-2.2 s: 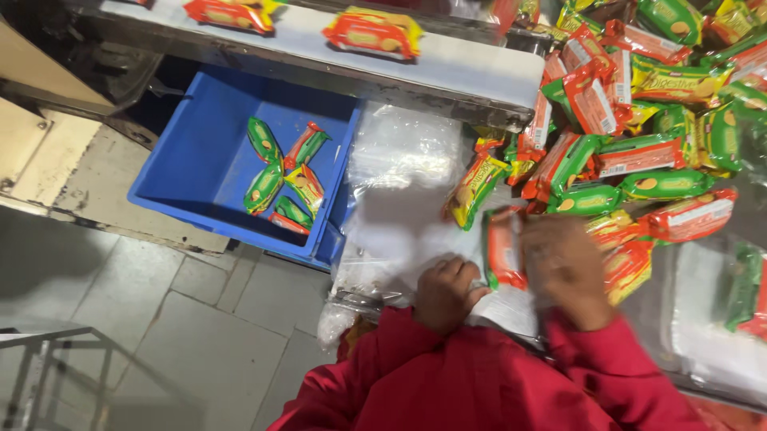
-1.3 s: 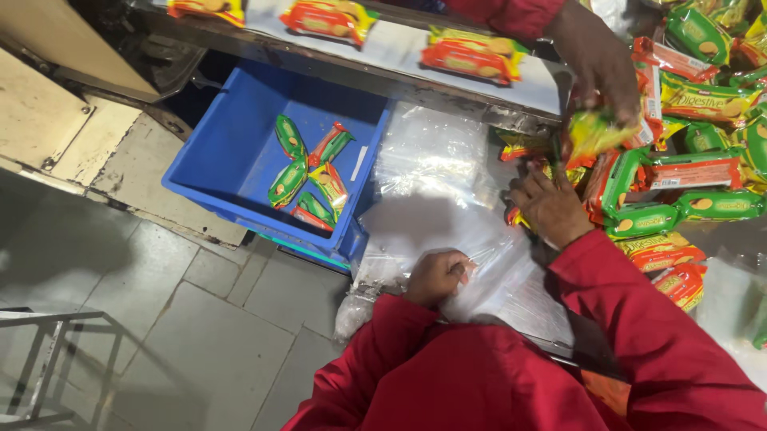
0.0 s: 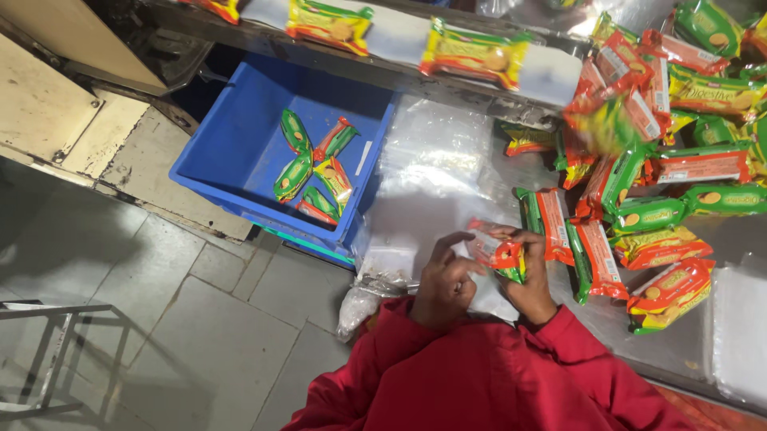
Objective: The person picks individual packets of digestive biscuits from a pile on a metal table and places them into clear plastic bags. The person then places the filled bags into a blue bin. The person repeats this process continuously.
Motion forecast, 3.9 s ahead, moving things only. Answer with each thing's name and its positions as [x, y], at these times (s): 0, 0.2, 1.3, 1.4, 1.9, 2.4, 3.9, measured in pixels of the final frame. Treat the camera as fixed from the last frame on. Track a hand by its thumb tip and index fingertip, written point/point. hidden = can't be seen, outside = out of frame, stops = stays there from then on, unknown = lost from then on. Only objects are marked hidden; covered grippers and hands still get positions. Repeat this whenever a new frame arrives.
clear plastic bag: [477, 275] [462, 263] [462, 244] [463, 244] [462, 247] [449, 225] [457, 224]
digestive biscuit packet: [497, 254] [486, 261] [449, 220] [452, 220] [451, 221] [437, 199] [438, 201]
digestive biscuit packet: [546, 224] [546, 224] [515, 237] [521, 242] [490, 246] [451, 225] [456, 221]
digestive biscuit packet: hidden hidden hidden hidden [551, 221] [551, 221] [486, 256]
left hand: [463, 273]/[477, 264] [446, 254]/[450, 233] [451, 270]/[463, 266] [450, 269]/[469, 261] [462, 283]/[473, 225] [479, 281]/[492, 247] [466, 279]/[475, 240]
right hand: [488, 273]/[510, 241] [480, 278]/[500, 257] [520, 263]/[535, 215] [521, 265]/[528, 226] [485, 276]/[508, 255] [472, 289]/[458, 283] [484, 287]/[485, 268]

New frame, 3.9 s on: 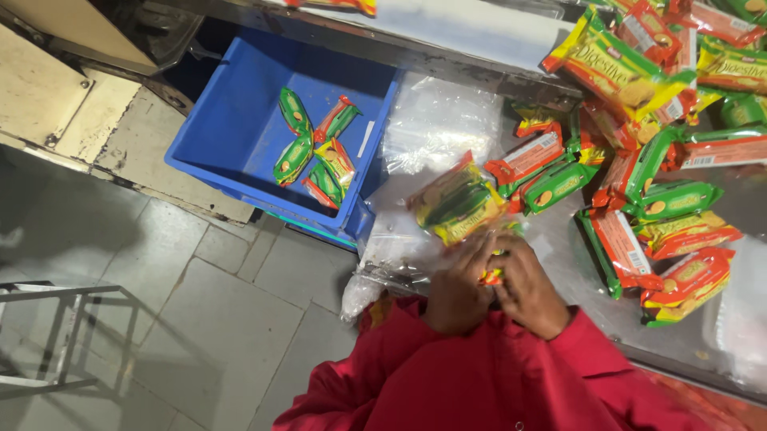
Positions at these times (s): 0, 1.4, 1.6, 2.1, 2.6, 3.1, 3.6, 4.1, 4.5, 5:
clear plastic bag: [465, 215] outside hidden hidden hidden hidden hidden hidden hidden hidden
clear plastic bag: hidden [527, 281] [513, 277] [511, 252] [502, 246] [470, 263] [458, 245] [485, 234] [455, 218] [486, 230]
digestive biscuit packet: [557, 186] [557, 186] [557, 186] [579, 194] [574, 232] [514, 270] [500, 272] [503, 280] [511, 244] [504, 255]
left hand: [474, 273]/[485, 233] [518, 269]/[505, 254] [515, 264]/[496, 243] [484, 250]/[479, 249] [486, 255]/[463, 258] [459, 251]/[462, 235] [437, 225]/[434, 216] [466, 254]/[474, 222] [455, 257]/[464, 216] [474, 287]/[492, 243]
right hand: [493, 281]/[494, 262] outside [664, 227]/[685, 207] [565, 212]/[583, 177] [574, 253]/[578, 219] [512, 289]/[512, 269] [499, 288]/[498, 270] [506, 298]/[505, 283] [511, 271]/[508, 250] [497, 281]/[482, 248]

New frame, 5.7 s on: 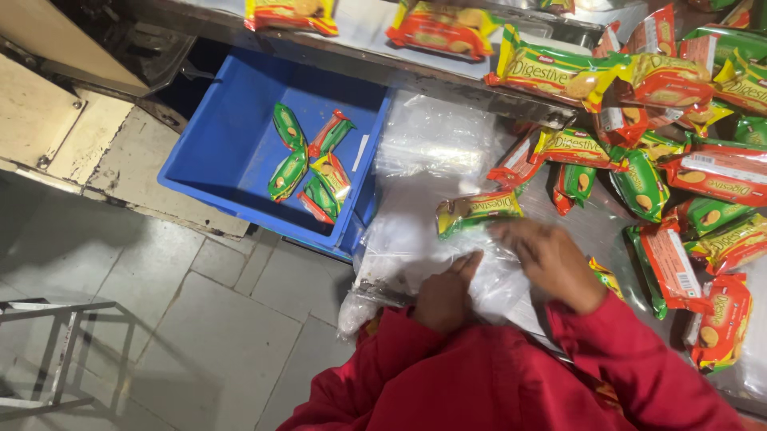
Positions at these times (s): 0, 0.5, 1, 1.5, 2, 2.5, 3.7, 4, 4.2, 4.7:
clear plastic bag: [485, 245] [494, 232] [494, 235] [495, 234] [500, 236] [495, 225] [492, 223] [495, 226] [500, 228] [528, 239]
digestive biscuit packet: [479, 211] [492, 204] [491, 205] [490, 200] [496, 202] [487, 196] [483, 184] [486, 184] [489, 189] [507, 209]
digestive biscuit packet: hidden hidden hidden [543, 233] [527, 279] [498, 231] [487, 222] [491, 222] [494, 223] [522, 238]
digestive biscuit packet: hidden hidden hidden hidden [637, 292] [637, 292] [592, 225] [584, 257] [580, 301] [568, 271]
left hand: [463, 292]/[478, 249] [471, 282]/[485, 251] [469, 276]/[484, 249] [467, 285]/[485, 241] [478, 290]/[490, 241] [506, 296]/[527, 264] [466, 281]/[481, 243] [469, 279]/[486, 246] [472, 282]/[491, 247] [535, 303]/[567, 276]
right hand: [517, 246]/[497, 231] [555, 176]/[541, 158] [719, 108]/[738, 97] [568, 265]/[563, 218] [519, 304]/[526, 278] [495, 284]/[495, 272] [569, 270]/[576, 220] [560, 283]/[584, 241] [591, 290]/[581, 257] [531, 285]/[573, 269]

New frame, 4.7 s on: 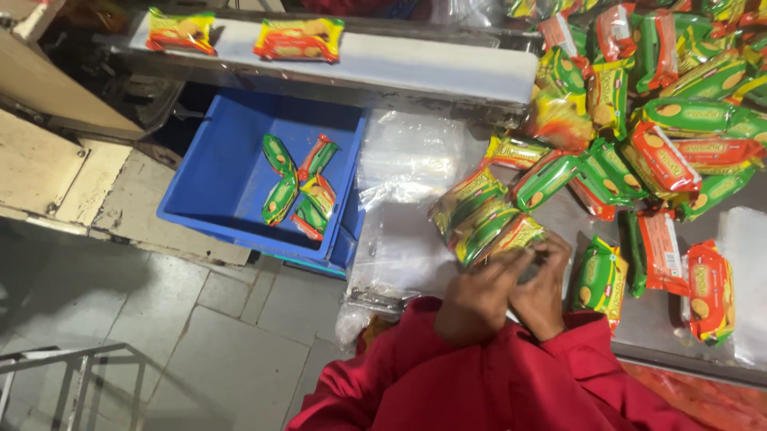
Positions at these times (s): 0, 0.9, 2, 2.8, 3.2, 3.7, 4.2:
clear plastic bag: [489, 225] outside hidden hidden hidden hidden hidden
clear plastic bag: hidden [496, 255] [485, 261] [470, 253] [438, 266] [450, 277] [428, 267]
digestive biscuit packet: [545, 181] [545, 181] [508, 199] [509, 225] [480, 272] stops
left hand: [499, 281]/[520, 251] [496, 273]/[486, 261] [472, 255]/[459, 269] [468, 254]/[441, 263] [433, 245]/[432, 238] [459, 252]/[472, 247] [420, 281]/[428, 250]
right hand: [502, 269]/[537, 249] outside [514, 216]/[500, 201] [513, 252]/[496, 209] [479, 292]/[477, 266] [477, 295]/[483, 276] [482, 294]/[482, 272]

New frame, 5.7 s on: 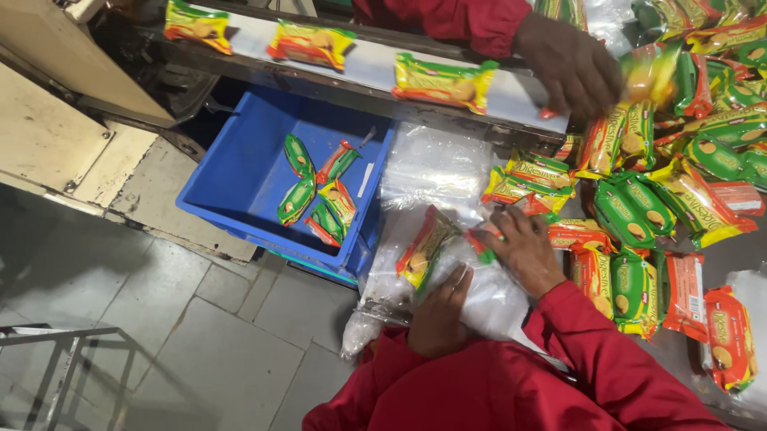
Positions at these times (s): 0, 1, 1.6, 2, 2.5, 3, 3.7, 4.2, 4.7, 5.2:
clear plastic bag: [455, 273] [444, 263] [456, 257] [464, 252] [455, 250] [456, 250] [462, 252] [473, 260] outside [637, 272]
digestive biscuit packet: [427, 247] [428, 240] [435, 232] [437, 224] [434, 217] [437, 214] [435, 226] [435, 236] outside [568, 248]
digestive biscuit packet: [485, 239] [508, 262] [468, 257] [461, 252] [452, 245] [454, 242] [463, 249] [462, 248] outside [616, 266]
digestive biscuit packet: [578, 235] [578, 235] [578, 235] [552, 233] [532, 236] [507, 289] [497, 269] [490, 260] outside [705, 269]
left hand: [457, 318]/[466, 270] [440, 304]/[453, 280] [466, 312]/[483, 272] [469, 310]/[485, 277] [453, 300]/[468, 258] [448, 309]/[461, 298] [474, 313]/[491, 266] [497, 330]/[508, 320] [502, 296]/[505, 286] [555, 289]/[564, 262]
right hand: [503, 249]/[479, 226] [508, 282]/[523, 253] [476, 303]/[481, 267] [567, 270]/[565, 230] [540, 264]/[554, 225] [520, 331]/[498, 283] [491, 301]/[508, 271] [486, 325]/[504, 286] outside [675, 298]/[673, 282]

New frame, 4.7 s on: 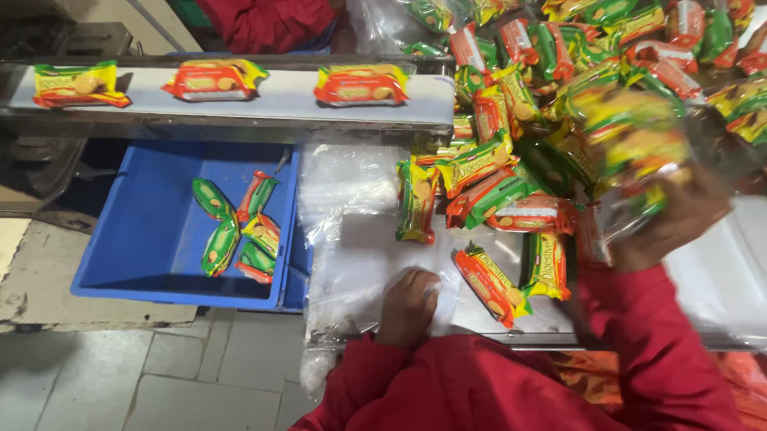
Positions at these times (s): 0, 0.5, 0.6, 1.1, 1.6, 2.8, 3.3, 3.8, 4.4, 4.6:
clear plastic bag: [629, 162] [540, 239] [500, 256] [369, 290] [276, 243] [392, 253] [390, 260] [388, 264] [391, 248] [399, 252]
digestive biscuit packet: [614, 110] [479, 231] [463, 246] [377, 329] [306, 264] [377, 221] [379, 225] [377, 228] [369, 218] [372, 223]
digestive biscuit packet: [629, 138] [518, 240] [485, 266] [376, 300] [290, 243] [389, 252] [390, 255] [385, 258] [393, 241] [395, 245]
digestive biscuit packet: [641, 168] [587, 224] [530, 240] [372, 259] [188, 218] stops
digestive biscuit packet: hidden hidden hidden hidden hidden [433, 225] [437, 237] [442, 295] [489, 230] [496, 216]
left hand: [433, 293]/[433, 283] [467, 280]/[465, 254] [482, 294]/[451, 244] [354, 290]/[353, 275] [251, 248]/[263, 235] [425, 293]/[402, 283] [401, 297]/[395, 281] [388, 326]/[391, 313] [411, 282]/[405, 268] [410, 296]/[413, 286]
right hand: [625, 176]/[653, 177] [574, 254]/[570, 239] [529, 268]/[528, 243] [431, 279]/[425, 229] [488, 259]/[482, 247] [434, 249]/[446, 206] [442, 276]/[430, 241] [456, 326]/[435, 279] [494, 262]/[488, 225] [496, 239]/[504, 198]

